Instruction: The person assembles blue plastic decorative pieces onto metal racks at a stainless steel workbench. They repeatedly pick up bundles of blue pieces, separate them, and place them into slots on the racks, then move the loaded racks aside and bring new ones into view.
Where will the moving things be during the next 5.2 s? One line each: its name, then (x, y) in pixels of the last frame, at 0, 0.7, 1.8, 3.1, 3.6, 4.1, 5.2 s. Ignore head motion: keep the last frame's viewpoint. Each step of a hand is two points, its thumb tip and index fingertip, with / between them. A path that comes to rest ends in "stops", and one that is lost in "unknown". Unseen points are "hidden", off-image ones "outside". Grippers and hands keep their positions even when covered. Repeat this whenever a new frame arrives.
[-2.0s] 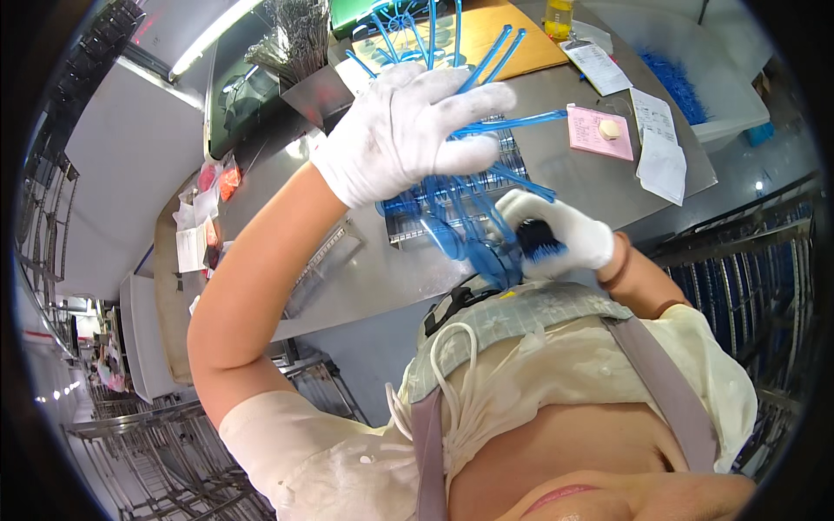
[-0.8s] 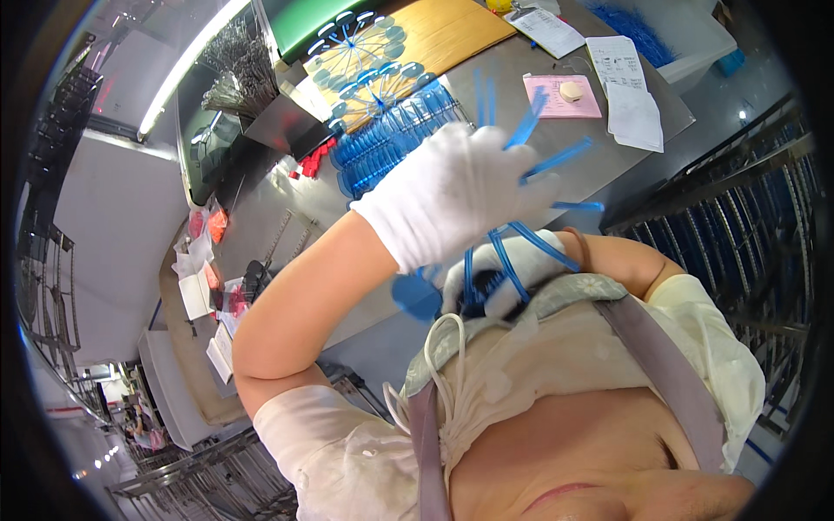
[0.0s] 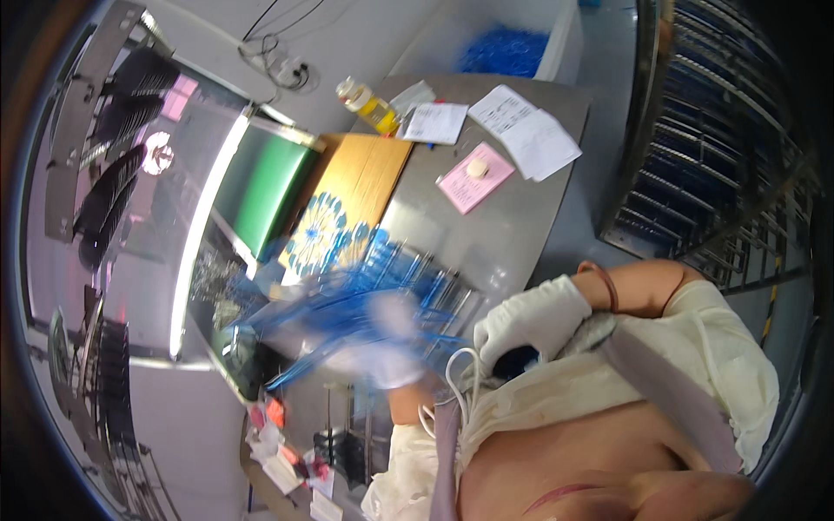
stack of blue lenses: (516, 361) (486, 297) (348, 418) (345, 429) (364, 384) (391, 376) (389, 361)
left hand: (354, 296)/(292, 277) (514, 279)/(521, 251) (449, 405)/(428, 394) (431, 376)/(397, 368) (435, 373)/(387, 365) (427, 376)/(405, 348) (444, 376)/(401, 350)
right hand: (533, 378)/(492, 374) (511, 279)/(484, 268) (394, 383)/(383, 372) (420, 365)/(402, 337) (422, 335)/(405, 329) (442, 340)/(416, 332) (474, 318)/(437, 306)

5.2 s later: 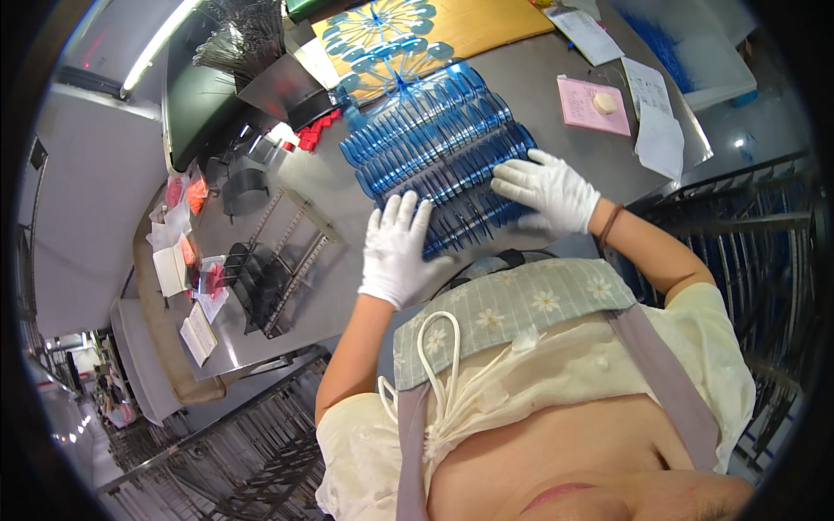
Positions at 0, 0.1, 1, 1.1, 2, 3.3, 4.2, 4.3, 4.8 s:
metal rack filled with blue lenses: (440, 159) (440, 159) (440, 159) (440, 159) (437, 164) (451, 162) (432, 168) (437, 168) (463, 187)
thin metal rod: hidden hidden hidden (222, 19) (279, 319) (426, 258) hidden hidden hidden
left hand: (449, 259)/(425, 199) (487, 256)/(469, 192) (242, 21)/(241, 22) (239, 21)/(238, 20) (284, 310)/(280, 302) (402, 267)/(406, 263) (426, 258)/(413, 260) (425, 254)/(412, 255) (458, 318)/(451, 322)
right hand: (523, 223)/(497, 182) (517, 228)/(490, 190) (500, 179)/(497, 139) (498, 169)/(497, 137) (469, 225)/(426, 174) (446, 244)/(405, 229) (518, 178)/(506, 146) (529, 191)/(519, 162) (516, 195)/(503, 191)

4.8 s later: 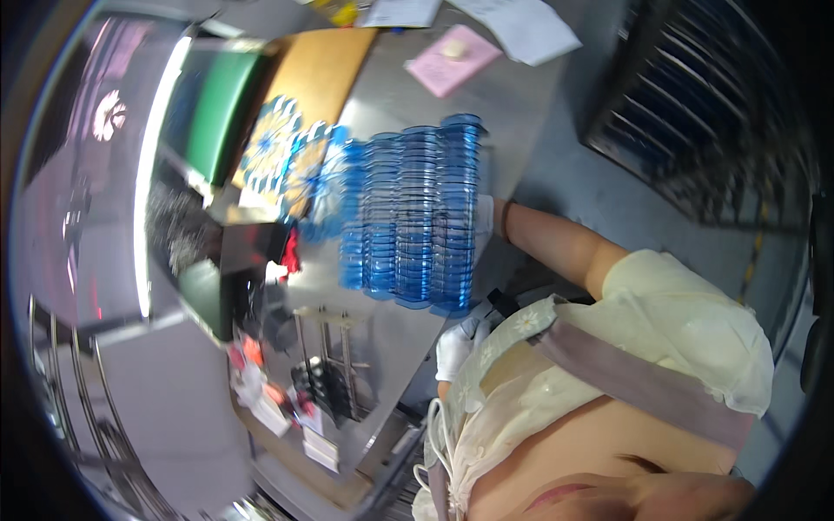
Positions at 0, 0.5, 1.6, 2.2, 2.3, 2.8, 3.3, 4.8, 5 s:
metal rack filled with blue lenses: (414, 215) (643, 209) hidden hidden hidden hidden hidden hidden hidden
slotted metal rack: hidden hidden hidden (672, 111) (533, 131) (450, 253) (442, 240) (400, 231) (400, 231)
blue plastic lens wheel: (319, 180) (319, 180) (319, 180) (319, 180) (319, 180) (319, 180) (322, 178) (284, 286) (302, 329)
blue plastic lens wheel: (270, 143) (270, 143) (270, 143) (270, 143) (270, 143) (270, 143) (270, 143) (284, 267) (302, 301)
left hand: (476, 323)/(475, 329) (484, 285)/(476, 289) (504, 204)/(500, 207) (454, 242)/(454, 237) (412, 261)/(417, 237) (421, 316)/(412, 307) (409, 308)/(403, 297) (319, 256)/(293, 252) (314, 316)/(285, 297)
right hand: (448, 192)/(435, 198) (661, 215)/(660, 193) unknown

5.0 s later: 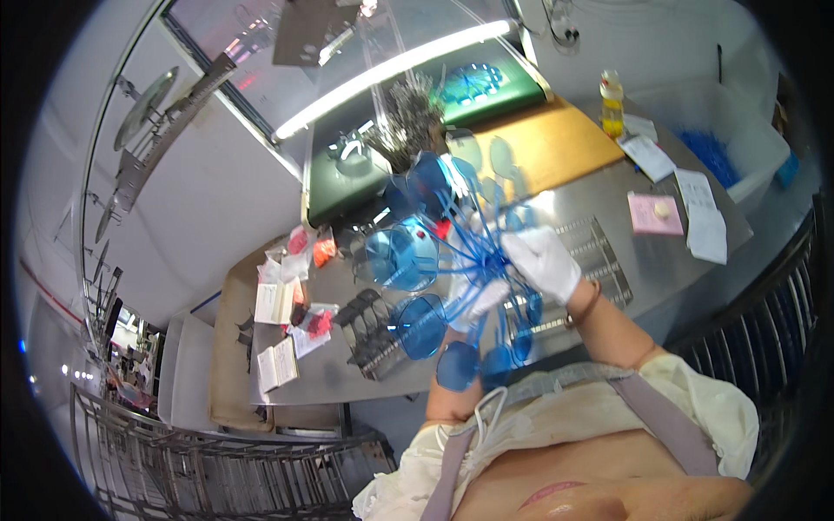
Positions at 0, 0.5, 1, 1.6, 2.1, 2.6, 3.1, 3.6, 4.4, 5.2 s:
blue plastic lens wheel: (482, 264) (460, 265) (440, 259) (500, 234) (459, 240) (459, 336) (523, 342) (492, 316) (490, 293) (569, 261)
blue plastic lens wheel: (472, 254) (439, 252) (415, 249) (484, 226) (440, 234) (435, 329) (505, 336) (468, 308) (462, 281) (551, 246)
stack of blue lenses: hidden hidden (520, 292) hidden hidden (582, 348) (564, 301) (545, 260) (578, 303) (582, 340)
left hand: (496, 266)/(474, 238) (430, 243)/(443, 227) (479, 234)/(466, 213) (512, 239)/(490, 214) (483, 234)/(475, 223) (471, 359)/(468, 295) (516, 363)/(531, 315) (525, 337)/(525, 304) (495, 292)/(519, 267) (571, 273)/(588, 272)
right hand: (502, 238)/(511, 263) (497, 274)/(512, 295) (513, 308)/(505, 285) (519, 291)/(517, 282) (519, 275)/(515, 270) (587, 344)/(565, 361) (553, 322)/(531, 309) (542, 264)/(544, 237) (580, 300)/(548, 296) (588, 339)/(550, 334)

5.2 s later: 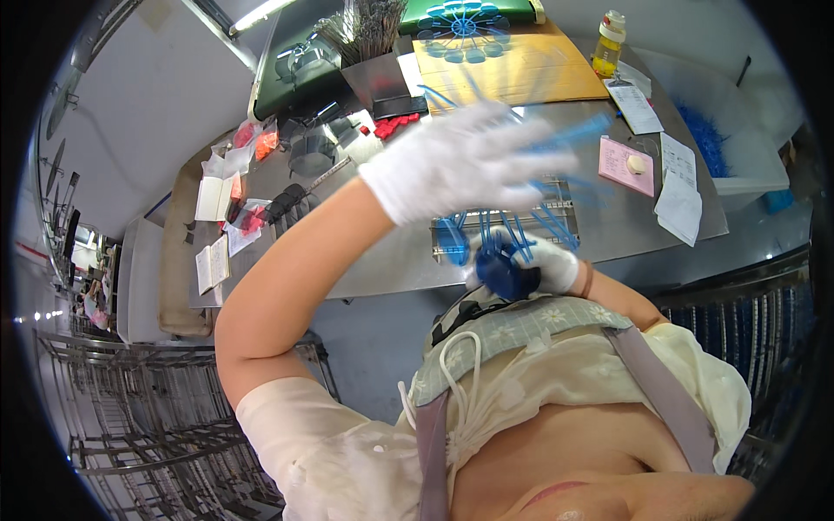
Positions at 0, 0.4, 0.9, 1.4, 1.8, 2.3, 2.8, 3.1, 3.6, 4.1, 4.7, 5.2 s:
blue plastic lens wheel: (502, 163) (461, 155) (454, 144) (414, 75) hidden hidden hidden hidden hidden hidden hidden hidden
blue plastic lens wheel: (495, 155) (455, 145) (450, 133) (410, 67) hidden hidden hidden hidden hidden hidden hidden hidden
stack of blue lenses: (507, 267) (527, 248) (530, 238) (534, 295) (658, 206) (578, 200) (479, 192) (454, 149) (447, 144) (453, 150) (465, 156) (467, 125)
left hand: (503, 180)/(525, 182) (469, 162)/(496, 141) (479, 166)/(490, 116) (468, 66)/(402, 29) (609, 175)/(608, 157) (594, 205)/(592, 184) (486, 206)/(475, 167) (458, 208)/(426, 173) (463, 226)/(449, 198) (461, 226)/(447, 199) (467, 215)/(456, 183) (511, 164)/(508, 140)
right hand: (513, 267)/(470, 251) (511, 270)/(482, 244) (514, 272)/(490, 248) (537, 318)/(516, 299) (633, 213)/(641, 179) (576, 209)/(567, 154) (478, 204)/(463, 179) (453, 155)/(446, 141) (437, 147)/(436, 136) (456, 159)/(447, 127) (494, 150)/(496, 133) (495, 172)/(488, 143)

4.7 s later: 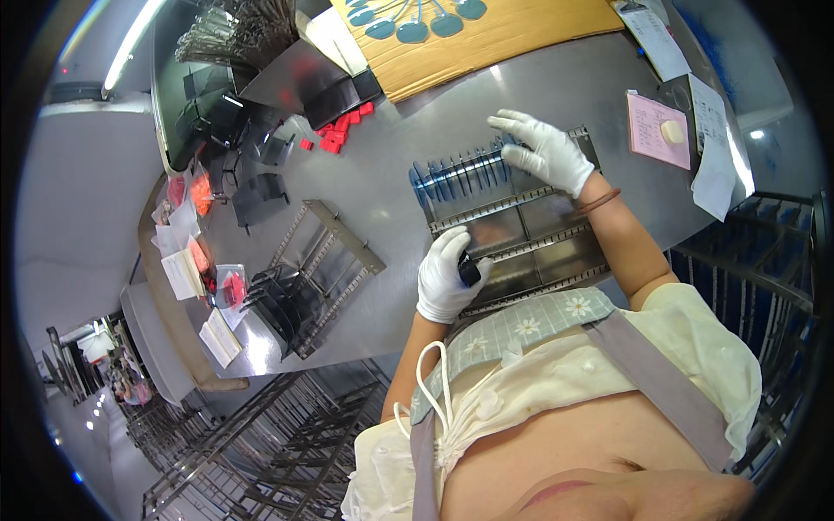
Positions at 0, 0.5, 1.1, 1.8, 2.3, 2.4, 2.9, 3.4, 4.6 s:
stack of blue lenses: (463, 176) (471, 169) (493, 163) (507, 149) (500, 147) stops
black smartphone: (341, 100) (341, 100) (341, 100) (341, 100) (341, 100) (341, 100) (348, 94) (316, 99) (364, 231)
left hand: (485, 259)/(466, 235) (544, 215)/(543, 194) (472, 194)/(461, 134) (433, 173)/(411, 121) (332, 130)/(305, 104) (335, 134)/(308, 104) (347, 129)/(320, 100) (319, 137)/(292, 101) (316, 225)/(281, 167)
right hand: (504, 161)/(497, 122) (532, 256)/(510, 194) (516, 154)/(507, 136) (585, 143)/(564, 104) (576, 131)/(564, 109) (587, 124)/(575, 101) (590, 139)/(584, 105) (599, 143)/(594, 105) (564, 126)/(555, 130)

